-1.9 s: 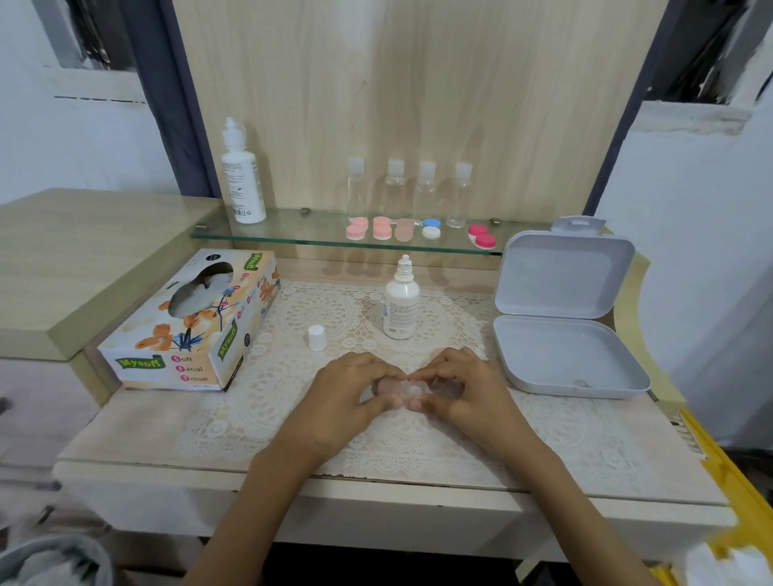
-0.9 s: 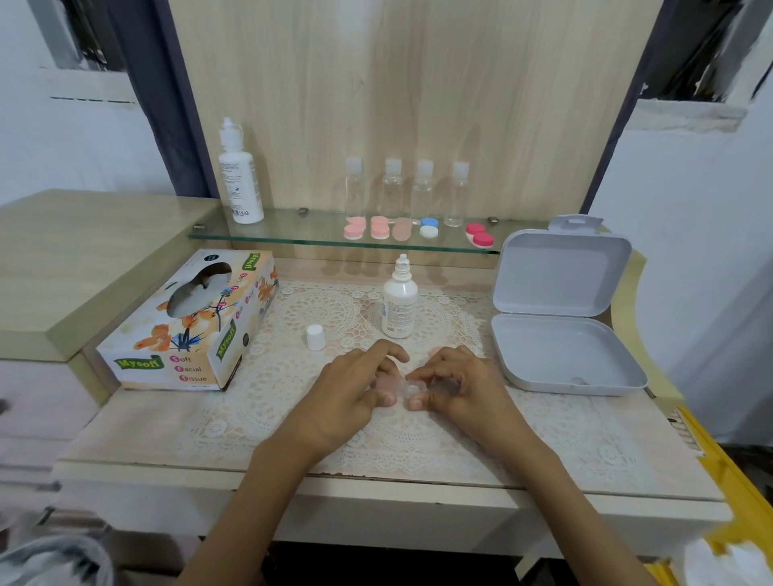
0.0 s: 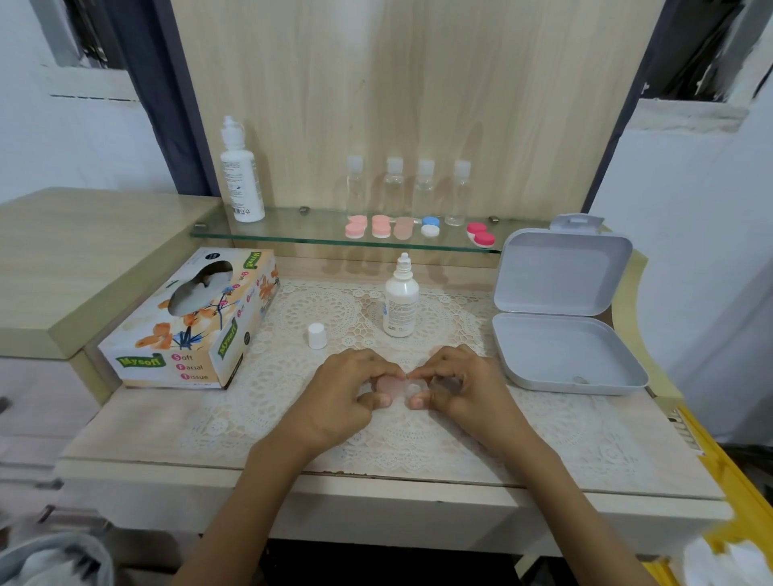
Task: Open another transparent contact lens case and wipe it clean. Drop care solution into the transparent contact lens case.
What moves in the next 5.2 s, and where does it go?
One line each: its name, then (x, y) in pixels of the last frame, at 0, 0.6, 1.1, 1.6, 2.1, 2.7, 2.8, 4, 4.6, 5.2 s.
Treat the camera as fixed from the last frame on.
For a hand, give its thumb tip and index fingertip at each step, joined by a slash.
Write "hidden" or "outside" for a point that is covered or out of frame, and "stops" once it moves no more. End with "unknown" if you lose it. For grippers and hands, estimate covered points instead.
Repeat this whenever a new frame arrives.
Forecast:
translucent pale pink lens case cap: hidden hidden (410, 361) (411, 362) (413, 384) stops
right hand: (401, 400)/(401, 375) (400, 400)/(401, 376) (418, 368)/(418, 345) (421, 359)/(415, 352) (408, 390)/(399, 375) (416, 387)/(401, 376) (411, 387)/(403, 373) (407, 391)/(412, 380) (404, 397)/(410, 383) (423, 399)/(404, 375)

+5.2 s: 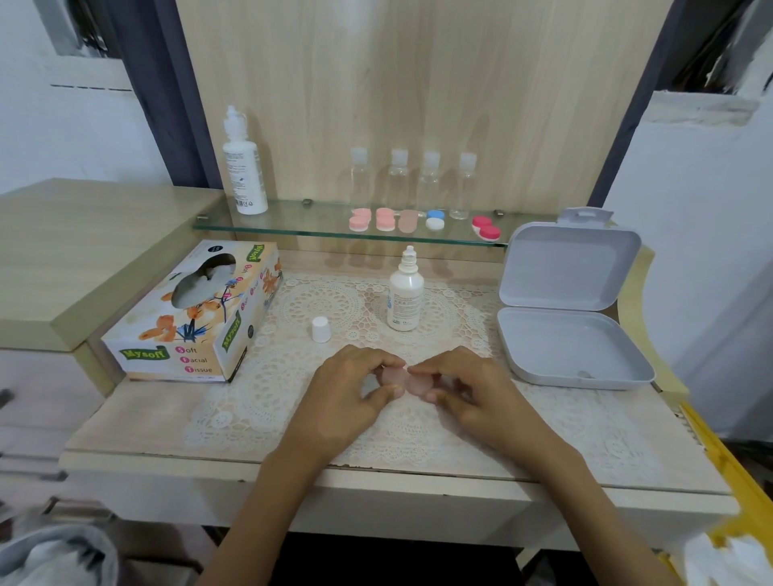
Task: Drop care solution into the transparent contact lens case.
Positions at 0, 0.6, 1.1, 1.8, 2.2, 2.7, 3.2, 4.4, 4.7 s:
transparent contact lens case: (406, 382) (458, 291) (456, 221) stops
translucent pale pink lens case cap: (393, 376) (454, 281) (455, 213) stops
translucent pale pink lens case cap: (419, 383) (463, 297) (461, 266) (459, 226) stops
white contact lens case base: (484, 232) (484, 232) hidden hidden (475, 207) (422, 348) (414, 372) stops
hot pink lens case cap: (482, 221) (482, 221) hidden hidden (470, 198) (409, 337) (399, 366) stops
hot pink lens case cap: (489, 232) (489, 232) hidden hidden hidden (435, 347) (430, 367) stops
left hand: (404, 385)/(405, 358) (398, 379)/(385, 329) (396, 378)/(385, 328) (399, 375)/(386, 327) (398, 376)/(384, 327) (397, 377)/(387, 328) (398, 376)/(400, 341) (418, 371)/(402, 354) (405, 373)/(414, 342)
right hand: (428, 393)/(409, 369) (455, 305)/(460, 290) (459, 224)/(469, 219) (482, 220)/(473, 210) (474, 209)/(473, 184) (425, 357)/(415, 329) (416, 382)/(405, 344) (416, 379)/(411, 355) (417, 379)/(411, 355)

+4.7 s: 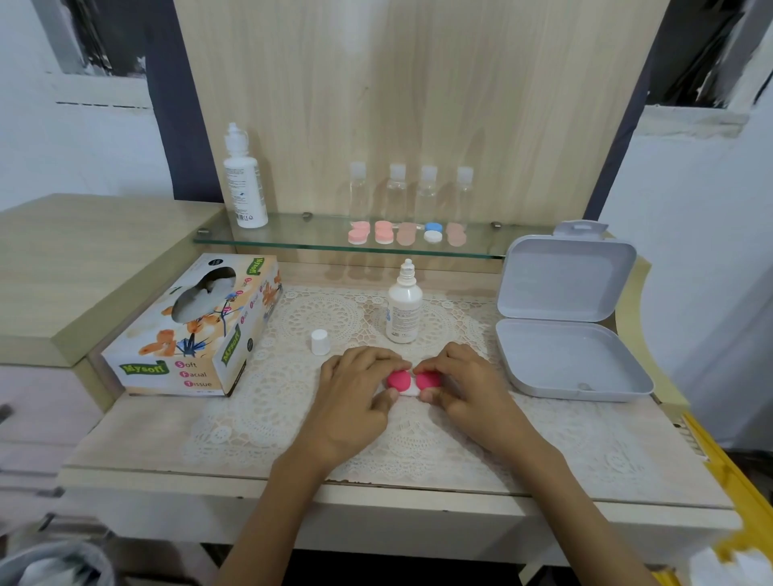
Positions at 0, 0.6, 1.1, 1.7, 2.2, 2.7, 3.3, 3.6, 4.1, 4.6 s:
hot pink lens case cap: (399, 381) (399, 380) (399, 376) (393, 371) (365, 374) hidden hidden hidden hidden hidden
left hand: (404, 386)/(412, 355) (404, 387)/(398, 364) (410, 381)/(395, 366) (402, 374)/(403, 353) (371, 379)/(374, 353) (409, 381)/(404, 365) stops
right hand: (416, 392)/(410, 368) (415, 391)/(411, 368) (415, 391)/(411, 368) (417, 390)/(412, 368) (417, 391)/(410, 366) (406, 391)/(417, 361) (433, 392)/(409, 367) (413, 383)/(420, 357) (421, 388)/(415, 355) (427, 383)/(416, 358)

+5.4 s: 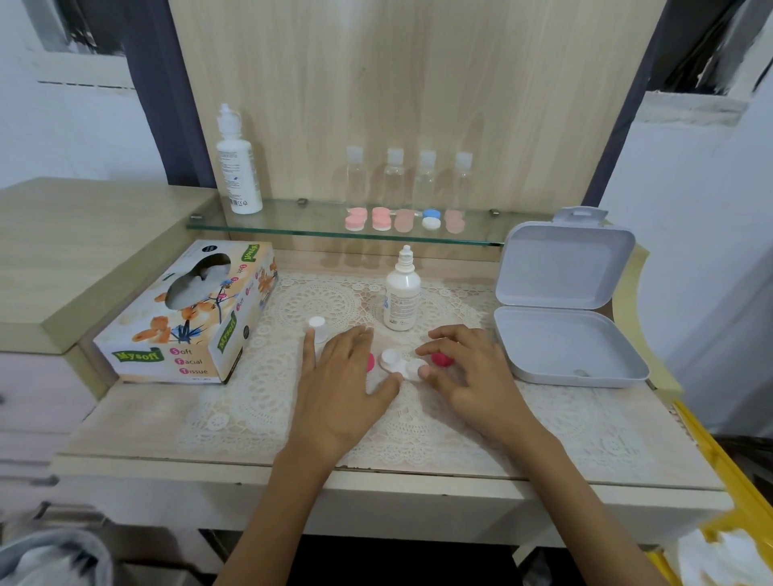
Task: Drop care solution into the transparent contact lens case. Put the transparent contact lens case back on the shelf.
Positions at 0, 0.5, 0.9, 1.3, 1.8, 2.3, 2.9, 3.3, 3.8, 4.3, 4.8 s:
white contact lens case base: (403, 365) (407, 364) (419, 348) (516, 320) (546, 321) (535, 315) (425, 378) (418, 376) stops
left hand: (399, 371)/(372, 320) (397, 371)/(356, 314) (397, 370)/(360, 314) (396, 369)/(360, 314) (397, 370)/(362, 316) (397, 369)/(362, 315) (387, 368)/(363, 312) (387, 370)/(364, 314) (386, 370)/(363, 313) (360, 345)/(367, 308) (210, 248)/(232, 230)
right hand: (419, 366)/(414, 351) (412, 373)/(416, 356) (423, 360)/(429, 344) (523, 335)/(527, 317) (573, 340)/(558, 318) (545, 330)/(549, 309) (437, 378)/(431, 364) (428, 377)/(424, 352) (424, 381)/(421, 356) (438, 391)/(454, 345) (435, 386)/(457, 337)

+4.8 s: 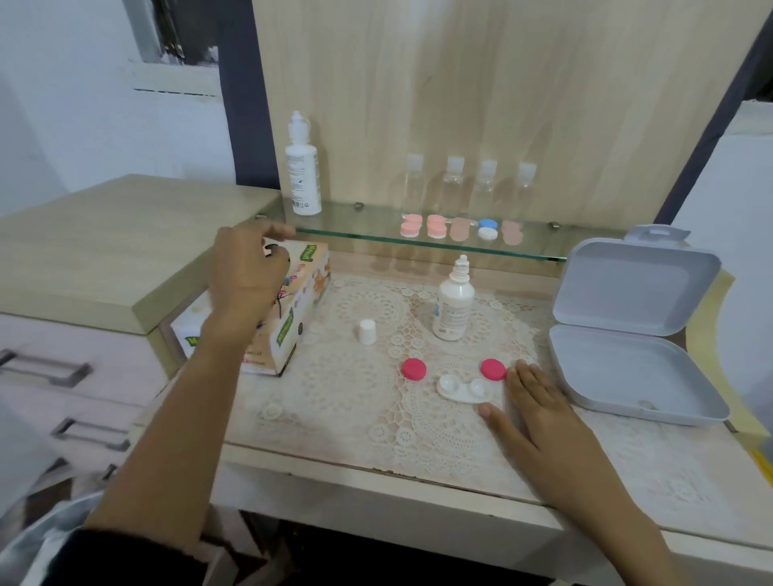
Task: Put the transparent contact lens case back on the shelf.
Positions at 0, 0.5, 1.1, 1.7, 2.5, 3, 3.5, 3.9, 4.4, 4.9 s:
white contact lens case base: (463, 389) (463, 389) (463, 389) (463, 389) (468, 390) (469, 391) (466, 390) (466, 390) (471, 392) (479, 388)
white tissue: hidden hidden (275, 229) (445, 353) (456, 377) (455, 385) (454, 383) (442, 386) (433, 389) (438, 393)
left hand: (275, 246)/(295, 231) (264, 271)/(257, 272) (250, 194)/(248, 193) (440, 338)/(455, 335) (445, 388)/(465, 378) (454, 390)/(469, 371) (456, 388)/(472, 370) (454, 385)/(451, 360) (443, 381)/(442, 374) (450, 387)/(459, 373)
right hand: (485, 401)/(509, 353) (483, 402)/(507, 352) (485, 403)/(507, 355) (487, 403)/(480, 370) (494, 400)/(482, 377) (483, 402)/(480, 374) (479, 397)/(479, 373) (480, 399)/(481, 374) (484, 400)/(479, 386) (495, 388)/(484, 372)

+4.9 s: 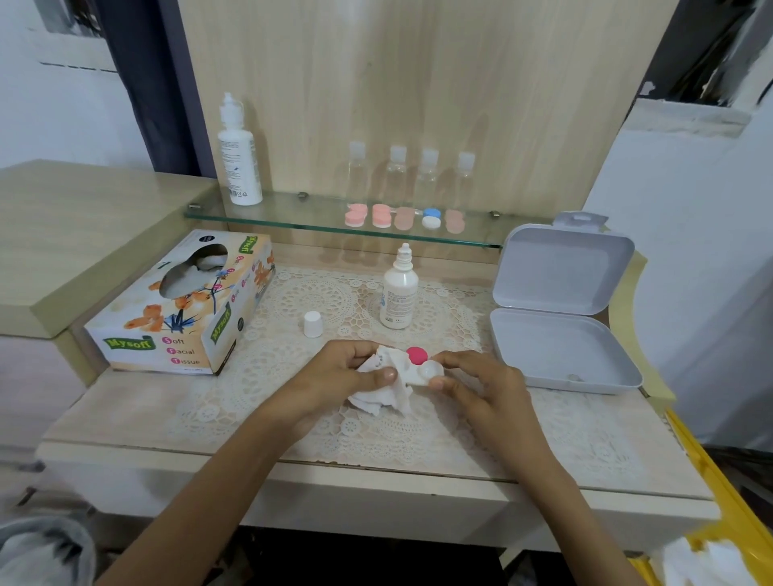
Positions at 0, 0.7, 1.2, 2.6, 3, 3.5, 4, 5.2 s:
white contact lens case base: (423, 373) (419, 379) hidden (404, 385) stops
white tissue: (384, 381) (381, 378) (404, 371) (435, 383) (445, 376) (425, 380) (424, 380) (442, 381)
left hand: (395, 374)/(404, 360) (378, 362)/(382, 362) (404, 362)/(403, 339) (408, 388)/(405, 363) (407, 388)/(405, 363) (405, 386)/(406, 364) (402, 387)/(402, 363) (403, 380)/(410, 359)
right hand: (437, 372)/(428, 357) (432, 378)/(425, 362) (442, 365)/(427, 340) (420, 384)/(415, 376) (425, 370)/(427, 368) (400, 398)/(405, 381) (397, 395)/(405, 390) (428, 370)/(414, 383)

